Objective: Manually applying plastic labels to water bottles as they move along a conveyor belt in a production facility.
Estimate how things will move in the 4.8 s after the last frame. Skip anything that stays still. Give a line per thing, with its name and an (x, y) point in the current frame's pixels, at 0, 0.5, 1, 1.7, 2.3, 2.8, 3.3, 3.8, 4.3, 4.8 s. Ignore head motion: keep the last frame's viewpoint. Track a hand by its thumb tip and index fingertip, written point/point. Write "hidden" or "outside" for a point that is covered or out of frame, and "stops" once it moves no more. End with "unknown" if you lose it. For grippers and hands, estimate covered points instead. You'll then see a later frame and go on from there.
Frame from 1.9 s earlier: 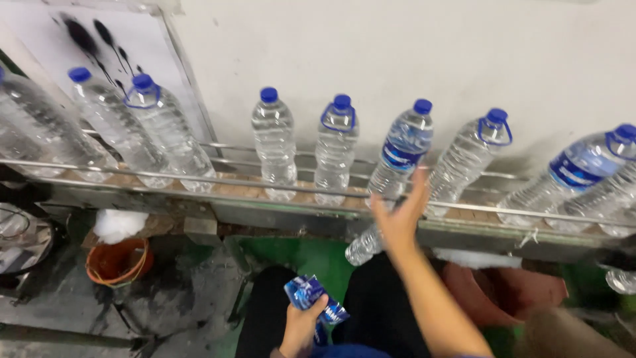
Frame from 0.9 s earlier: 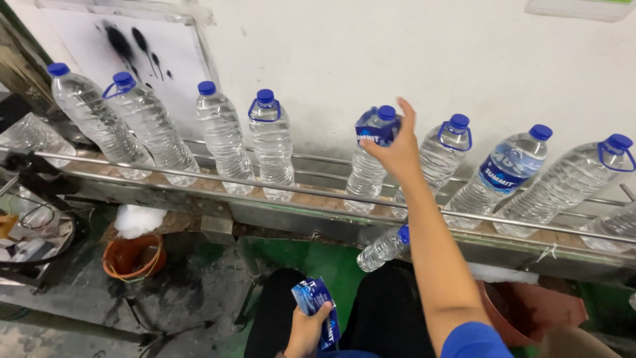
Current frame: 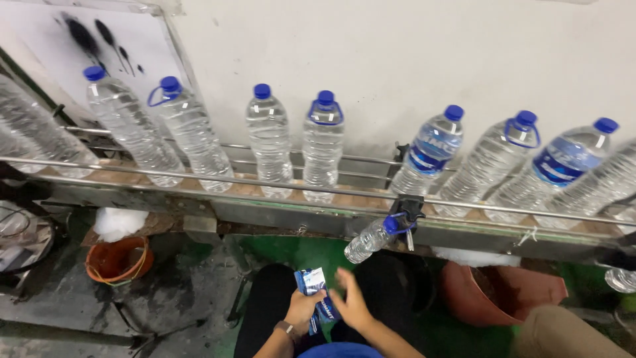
stack of blue labels: (314, 293) (308, 295) (246, 159) (323, 294) (312, 292) (316, 298) (319, 294) (311, 291) (312, 295) (317, 292)
blue sleeve label: hidden (324, 292) (362, 88) (413, 146) (561, 161) (561, 161) (561, 161) (561, 161) (561, 161) hidden
blue sleeve label: hidden hidden hidden hidden hidden (412, 106) (398, 138) (442, 141) stops
blue sleeve label: hidden hidden hidden hidden hidden hidden hidden hidden (324, 97) (327, 121)
left hand: (326, 290)/(323, 285) (322, 283)/(322, 283) (284, 150)/(242, 148) (333, 294)/(329, 288) (328, 283)/(325, 283) (329, 291)/(327, 289) (327, 291)/(324, 286) (321, 280)/(321, 278) (322, 288)/(321, 282) (325, 288)/(321, 283)
right hand: (330, 291)/(337, 268) (328, 289)/(330, 293) (356, 113)/(366, 97) (384, 164)/(437, 138) (322, 298)/(319, 293) (396, 117)/(404, 110) (380, 146)/(444, 110) (318, 281)/(336, 242) (326, 126)/(328, 113) (327, 139)/(375, 96)

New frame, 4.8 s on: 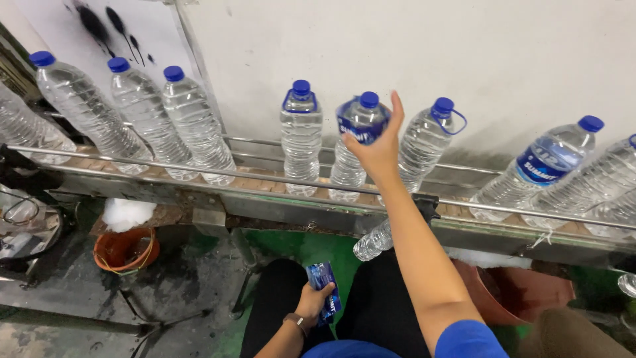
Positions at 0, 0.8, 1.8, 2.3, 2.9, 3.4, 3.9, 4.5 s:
blue sleeve label: (362, 121) (542, 157) (542, 157) (542, 157) (542, 157) (542, 157) hidden hidden
blue sleeve label: hidden hidden (353, 92) (395, 142) (565, 158) stops
blue sleeve label: hidden hidden hidden hidden (341, 177) (363, 112) (590, 155) (590, 155)
left hand: (333, 283)/(328, 279) (334, 282)/(330, 277) (332, 284)/(328, 278) (334, 282)/(331, 278) (324, 268)/(324, 274) (329, 279)/(326, 277) stops
right hand: (343, 135)/(392, 92) (337, 272)/(341, 254) (333, 112)/(342, 85) (370, 161)/(421, 129) (329, 193)/(336, 194) (344, 130)/(375, 85) (374, 193)/(407, 174) (321, 129)/(323, 110)

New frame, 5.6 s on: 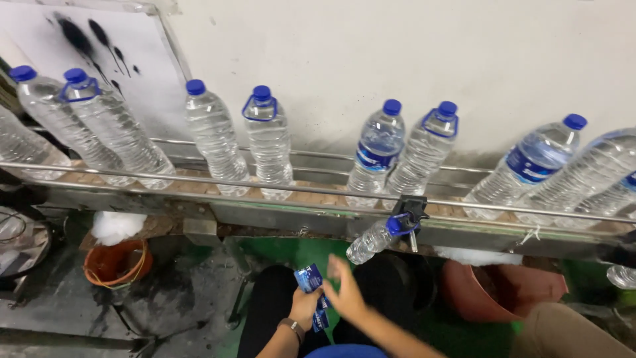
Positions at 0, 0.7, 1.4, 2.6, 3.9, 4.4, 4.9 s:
blue sleeve label: hidden (327, 286) (344, 97) (557, 172) stops
blue sleeve label: hidden hidden hidden hidden (398, 154) (431, 158) (431, 158)
blue sleeve label: hidden hidden hidden hidden hidden (323, 281) (291, 97)
left hand: (324, 286)/(322, 283) (326, 282)/(324, 280) (328, 293)/(325, 285) (321, 278)/(322, 278) (328, 289)/(326, 283) (317, 272)/(321, 275) (326, 288)/(321, 281)
right hand: (323, 281)/(330, 255) (324, 290)/(320, 286) (331, 102)/(337, 94) (316, 293)/(323, 267) (369, 165)/(428, 135) (325, 280)/(327, 282) (300, 115)/(304, 113)

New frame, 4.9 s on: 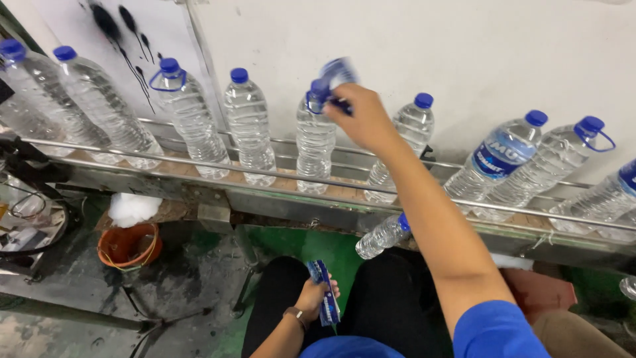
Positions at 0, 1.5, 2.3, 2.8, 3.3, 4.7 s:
blue sleeve label: (336, 82) (552, 150) (552, 150) (552, 150) (552, 150) hidden
blue sleeve label: hidden (336, 258) (388, 111) (424, 141) (624, 156) (624, 156)
blue sleeve label: hidden hidden hidden hidden (332, 251) outside
left hand: (335, 282)/(330, 275) (331, 267)/(334, 278) (334, 277)/(330, 275) (338, 280)/(333, 276) (329, 266)/(329, 274) (332, 277)/(329, 273)
right hand: (325, 107)/(328, 105) (339, 264)/(334, 263) (359, 137)/(395, 83) (389, 164)/(445, 133) (324, 264)/(320, 260) (366, 222)/(374, 205)

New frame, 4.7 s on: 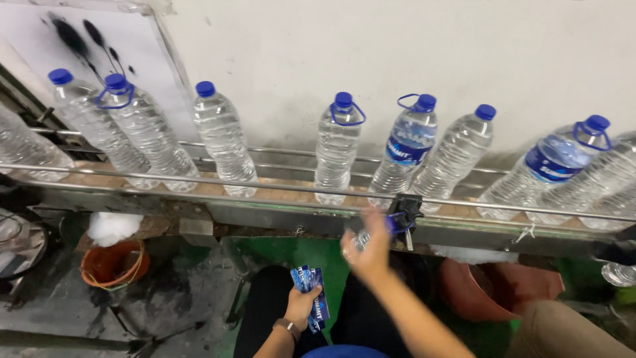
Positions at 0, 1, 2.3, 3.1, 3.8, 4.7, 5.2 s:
stack of blue labels: (310, 293) (312, 308) (314, 292) (314, 297) (317, 294) (314, 295) (310, 292)
blue sleeve label: hidden (304, 274) (406, 148) (565, 167) (565, 167) (565, 167) hidden
blue sleeve label: hidden hidden hidden (373, 87) (412, 150) (501, 157) (501, 157)
blue sleeve label: hidden hidden hidden hidden hidden (290, 86) (308, 103)
right hand: (347, 229)/(355, 211) (318, 287)/(312, 280) (384, 162)/(444, 135) (366, 113)/(381, 114) (384, 169)/(451, 134) (292, 105)/(294, 93) (336, 112)/(350, 88)

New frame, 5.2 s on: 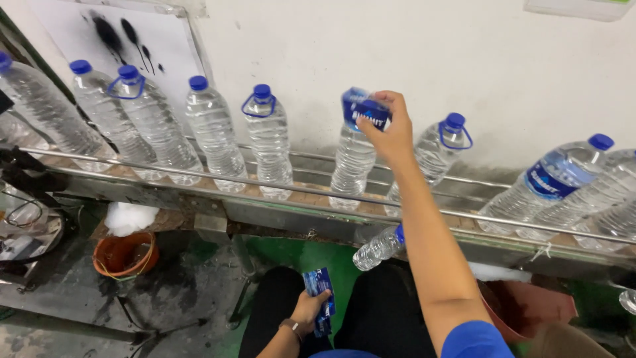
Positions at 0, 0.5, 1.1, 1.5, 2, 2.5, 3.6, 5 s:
stack of blue labels: (319, 296) (320, 298) (323, 293) (319, 293) (294, 170) (340, 253) (329, 310) (301, 315)
blue sleeve label: (365, 109) (398, 121) (453, 153) (582, 164) (582, 164) (582, 164) (582, 164) hidden
blue sleeve label: hidden hidden hidden (336, 292) (405, 93) (419, 154) (513, 165) (513, 165)
blue sleeve label: hidden hidden hidden hidden hidden hidden (414, 102) (519, 169)
left hand: (329, 291)/(326, 288) (329, 291)/(327, 288) (334, 290)/(329, 285) (329, 281)/(334, 282) (323, 171)/(291, 164) (345, 248)/(347, 235) (339, 309)/(340, 305) (311, 311)/(309, 307)
right hand: (360, 120)/(376, 98) (393, 133)/(454, 85) (424, 165)/(488, 148) (331, 293)/(330, 292) (392, 123)/(402, 116) (395, 163)/(452, 138) (406, 116)/(416, 100) (339, 114)/(346, 91)

